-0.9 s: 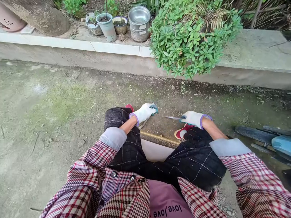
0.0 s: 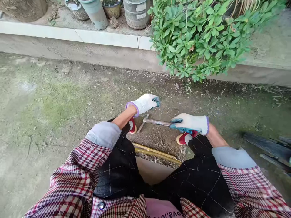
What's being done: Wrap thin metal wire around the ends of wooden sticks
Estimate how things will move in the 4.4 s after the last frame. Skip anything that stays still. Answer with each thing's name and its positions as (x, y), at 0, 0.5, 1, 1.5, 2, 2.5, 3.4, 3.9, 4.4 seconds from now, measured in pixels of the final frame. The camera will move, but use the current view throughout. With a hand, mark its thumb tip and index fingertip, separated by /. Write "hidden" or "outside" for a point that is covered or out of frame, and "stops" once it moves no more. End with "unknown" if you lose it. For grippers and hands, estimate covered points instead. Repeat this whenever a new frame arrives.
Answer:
flat wooden stick wrapped with wire: (160, 123) (177, 88) (162, 120) (177, 93) (164, 117) (174, 96) (170, 107) (172, 104) (171, 106)
thin metal wire: (159, 113) (170, 95) (162, 112) (171, 102) hidden hidden hidden hidden hidden
left hand: (156, 105)/(157, 107) (162, 105)/(163, 107) (157, 105)/(159, 106) (163, 110)/(165, 112) (158, 107)/(159, 108) (162, 109)/(165, 110) (159, 108)/(161, 109) stops
right hand: (170, 127)/(175, 129) (179, 98)/(182, 103) (173, 126)/(176, 127) (180, 103)/(183, 106) (172, 123)/(174, 126) (178, 104)/(182, 109) (175, 113)/(180, 116) (178, 114)/(176, 117) (176, 113)/(180, 116)

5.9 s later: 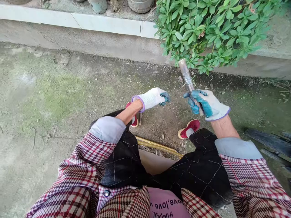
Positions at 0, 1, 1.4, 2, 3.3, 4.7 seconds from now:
flat wooden stick wrapped with wire: (190, 85) (189, 85) (165, 119) (187, 86) (169, 108) (169, 110)
round wooden stick wrapped with wire: (140, 118) (140, 118) (140, 118) (140, 118) (150, 114) (150, 111)
thin metal wire: (178, 90) (178, 89) (165, 109) (177, 91) hidden hidden
left hand: (163, 101)/(168, 102) (163, 101)/(167, 103) (161, 99)/(164, 101) (164, 102)/(168, 104) (163, 101)/(164, 103) (161, 103)/(163, 106)
right hand: (190, 93)/(186, 97) (188, 93)/(185, 97) (175, 124)/(180, 125) (186, 94)/(186, 97) (179, 118)/(179, 120) (177, 115)/(182, 117)

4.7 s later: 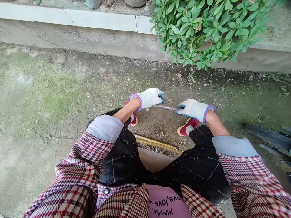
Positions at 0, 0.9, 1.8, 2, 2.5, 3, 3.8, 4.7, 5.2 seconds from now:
flat wooden stick wrapped with wire: (167, 108) (167, 106) (175, 92) (163, 116) (171, 91) (171, 101) (174, 94) (193, 84) (214, 79)
round wooden stick wrapped with wire: (148, 109) (159, 109) (160, 106) (151, 108) (158, 107) (157, 110) (157, 114) (180, 94) (175, 92)
thin metal wire: hidden hidden hidden (165, 109) hidden hidden hidden hidden (191, 93)
left hand: (159, 101)/(161, 104) (162, 100)/(164, 102) (164, 99)/(167, 101) (162, 103)/(163, 105) (162, 100)/(166, 101) (165, 101)/(165, 102) (164, 97)/(168, 98) (171, 103)/(176, 89) (185, 98)/(183, 94)
right hand: (176, 112)/(181, 114) (176, 115)/(177, 117) (177, 102)/(177, 104) (174, 121)/(180, 121) (175, 100)/(181, 104) (176, 110)/(177, 113) (178, 101)/(180, 102) (190, 93)/(188, 93) (211, 95)/(199, 97)

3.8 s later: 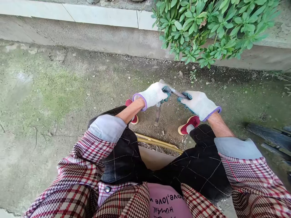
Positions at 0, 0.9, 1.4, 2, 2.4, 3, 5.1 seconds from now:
flat wooden stick wrapped with wire: (176, 92) (196, 82) (220, 76) (235, 74) (208, 82) (225, 74) outside
round wooden stick wrapped with wire: (158, 113) (182, 93) (177, 91) (168, 84) (182, 108) hidden (169, 93)
left hand: (166, 95)/(169, 97) (172, 101)/(178, 87) (187, 97)/(185, 93) (174, 83)/(179, 80) (165, 89)/(166, 83) unknown
right hand: (179, 100)/(181, 100) (194, 91)/(191, 91) (216, 94)/(202, 96) (226, 94)/(211, 95) (206, 94)/(199, 96) (220, 91)/(208, 95) outside/(282, 86)

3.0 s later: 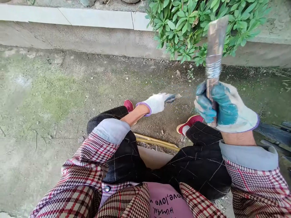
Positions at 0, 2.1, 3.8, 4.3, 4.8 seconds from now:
flat wooden stick wrapped with wire: (213, 71) outside (175, 111) (184, 87) (169, 120)
thin metal wire: hidden hidden hidden (179, 95) (169, 110)
right hand: (209, 88)/(199, 93) outside/(268, 81) (182, 115)/(184, 115) (183, 95)/(188, 97) (177, 125)/(178, 122)

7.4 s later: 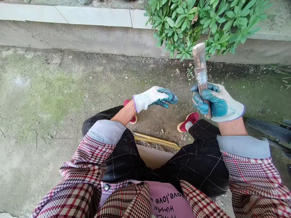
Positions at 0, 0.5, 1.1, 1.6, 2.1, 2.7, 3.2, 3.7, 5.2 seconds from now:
flat wooden stick wrapped with wire: (202, 79) (211, 70) (214, 69) (215, 68) (215, 68) (212, 69) (213, 69) (213, 70) (171, 116)
thin metal wire: (184, 93) (189, 90) (188, 91) (187, 90) (187, 90) (187, 89) (185, 86) (185, 86) (169, 107)
left hand: (177, 102)/(176, 100) (183, 99)/(180, 101) (176, 106)/(176, 104) (171, 102)/(172, 105) (171, 102)/(170, 102) (169, 103)/(168, 100) (167, 101)/(165, 98) (168, 99)/(165, 99) (164, 104)/(163, 106)
right hand: (199, 94)/(193, 91) (206, 86)/(199, 83) (207, 85)/(201, 79) (210, 84)/(202, 79) (209, 83)/(202, 79) (207, 83)/(201, 80) (208, 83)/(201, 79) (209, 86)/(201, 82) (181, 120)/(182, 119)

